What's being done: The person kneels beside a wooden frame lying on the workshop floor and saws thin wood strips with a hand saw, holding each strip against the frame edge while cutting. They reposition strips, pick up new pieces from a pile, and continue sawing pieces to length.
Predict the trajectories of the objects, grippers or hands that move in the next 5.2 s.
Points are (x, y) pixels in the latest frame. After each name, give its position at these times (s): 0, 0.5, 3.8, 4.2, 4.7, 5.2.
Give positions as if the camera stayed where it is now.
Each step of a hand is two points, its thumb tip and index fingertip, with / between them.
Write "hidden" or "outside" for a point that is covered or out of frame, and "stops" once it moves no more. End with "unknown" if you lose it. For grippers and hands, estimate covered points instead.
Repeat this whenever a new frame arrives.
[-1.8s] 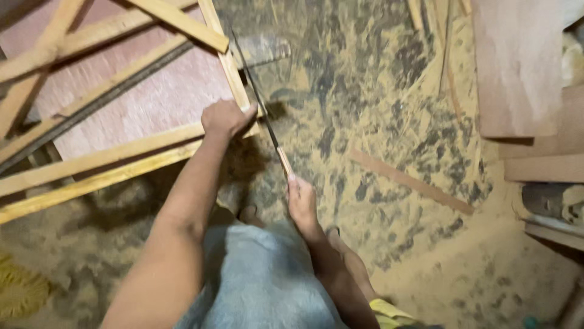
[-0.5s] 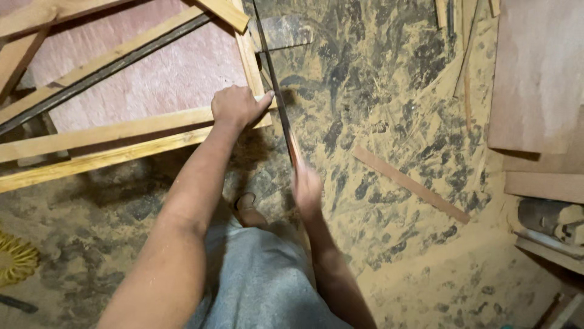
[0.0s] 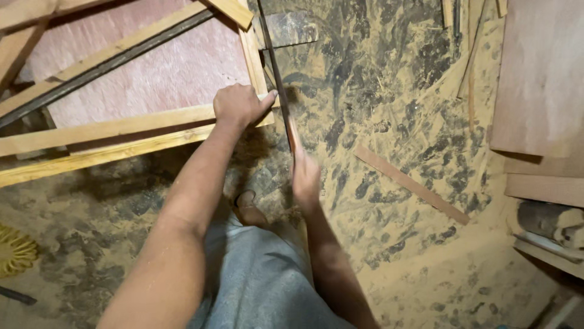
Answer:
hand saw with orange handle: (279, 90) (274, 62) (281, 81) (295, 141) (298, 152) (296, 146)
long pale wood strip with split end: (114, 129) (81, 126) (133, 129) (113, 133) (99, 128) (119, 134)
right hand: (300, 159)/(297, 168) (298, 138)/(292, 151) (300, 141)/(296, 150) (311, 189)/(308, 189) (315, 176)/(307, 187) (310, 178)/(307, 176)

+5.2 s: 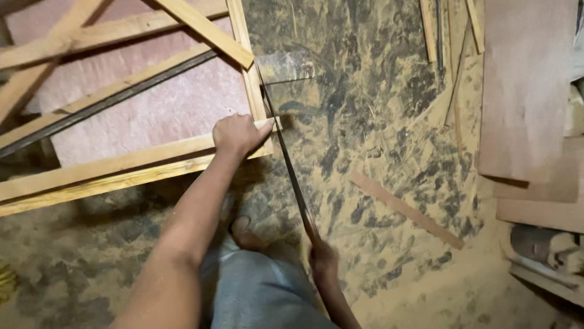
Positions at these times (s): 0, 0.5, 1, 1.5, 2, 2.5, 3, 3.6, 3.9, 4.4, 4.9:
hand saw with orange handle: (292, 175) (276, 130) (280, 140) (275, 121) (274, 118) (274, 116) (295, 183) (314, 158) (198, 43) outside (194, 13)
long pale wood strip with split end: (114, 164) (113, 175) (133, 170) (129, 170) (128, 171) (124, 169) (133, 167) (78, 170) (71, 172) (111, 180) (116, 189)
tan wood strip with knots: (105, 33) (105, 33) (105, 33) (105, 33) (105, 33) (105, 33) (105, 33) (105, 33) (105, 33) (105, 33) (83, 70)
left hand: (273, 123)/(248, 130) (273, 131)/(247, 140) (273, 132)/(247, 140) (272, 129)/(246, 139) (272, 130)/(247, 139) (271, 127)/(247, 137) (272, 126)/(248, 137) (205, 140)/(186, 120) (97, 181)/(70, 154) (49, 209)/(34, 183) (32, 219)/(23, 198)
right hand: (306, 207)/(303, 205) (296, 196)/(295, 202) (299, 200)/(300, 198) (295, 183)/(297, 174) (296, 172)/(292, 182) (296, 169)/(290, 174) (321, 238)/(314, 255) (318, 201)/(314, 202) (249, 128)/(262, 118) (231, 76)/(239, 60) (155, 69)/(151, 41)

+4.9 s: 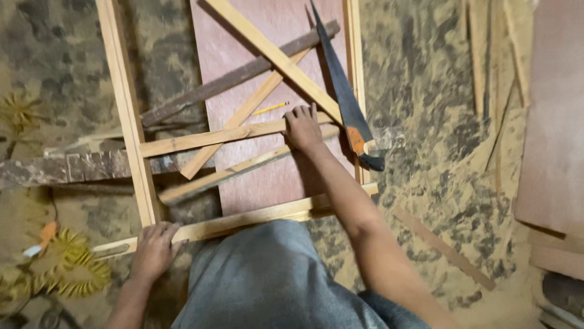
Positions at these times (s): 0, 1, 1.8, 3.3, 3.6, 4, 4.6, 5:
long pale wood strip with split end: (237, 221) (228, 231) (214, 227) (229, 235) (231, 235) (221, 230) (210, 230) (213, 231)
yellow pencil: (271, 108) (264, 186) (283, 218) (301, 227) (301, 223) (241, 196) (177, 214) (179, 206)
wood strip with dark edge: (246, 166) (252, 190) (244, 156) stops
tan wood strip with knots: (235, 133) (231, 146) stops
left hand: (183, 242)/(177, 224) (178, 250)/(169, 232) (150, 246)/(137, 223) (126, 246)/(119, 255) (131, 250)/(119, 259) (139, 236)/(135, 239) (142, 229)/(138, 236) (144, 229)/(141, 236)
right hand: (283, 134)/(285, 115) (275, 193)/(272, 184) (296, 219)/(294, 203) (311, 226)/(312, 211) (308, 227)/(311, 210) (257, 204)/(252, 193) (190, 204)/(189, 216) (187, 214)/(185, 216)

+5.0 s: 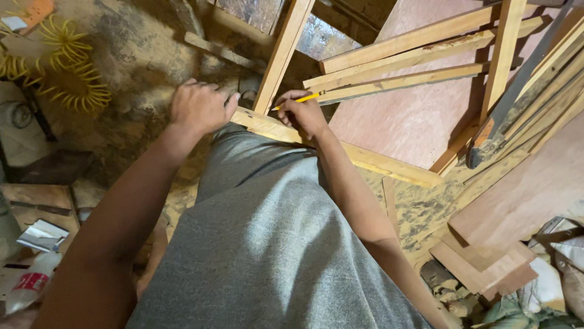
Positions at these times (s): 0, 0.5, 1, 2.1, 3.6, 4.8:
long pale wood strip with split end: (306, 140) (301, 137) (292, 138) (299, 138) (297, 138) (405, 104)
yellow pencil: (299, 100) (298, 100) (303, 102) (290, 96) (283, 97) (434, 84)
left hand: (236, 97)/(222, 100) (228, 104)/(214, 110) (204, 98)/(193, 99) (218, 92)/(205, 97) (223, 90)/(210, 93) outside
right hand: (281, 105)/(277, 106) (273, 100)/(276, 107) (265, 96)/(264, 105) (265, 98)/(268, 106) (262, 102)/(265, 111) (394, 114)/(419, 105)

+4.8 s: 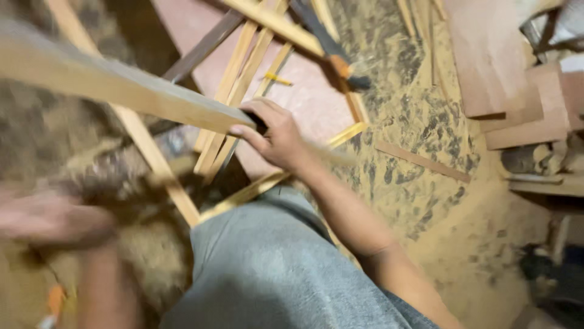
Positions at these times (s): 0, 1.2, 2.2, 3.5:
hand saw with orange handle: (321, 35) (362, 49) (383, 120) (390, 121)
long pale wood strip with split end: (233, 121) (283, 167) (291, 160) (295, 152)
left hand: (90, 158)/(28, 154) (279, 190)/(264, 173) (300, 168)/(290, 155) (357, 111)/(335, 121)
right hand: (235, 132)/(242, 111) (360, 69)/(352, 71) (397, 169)/(386, 183) (399, 155)/(393, 172)

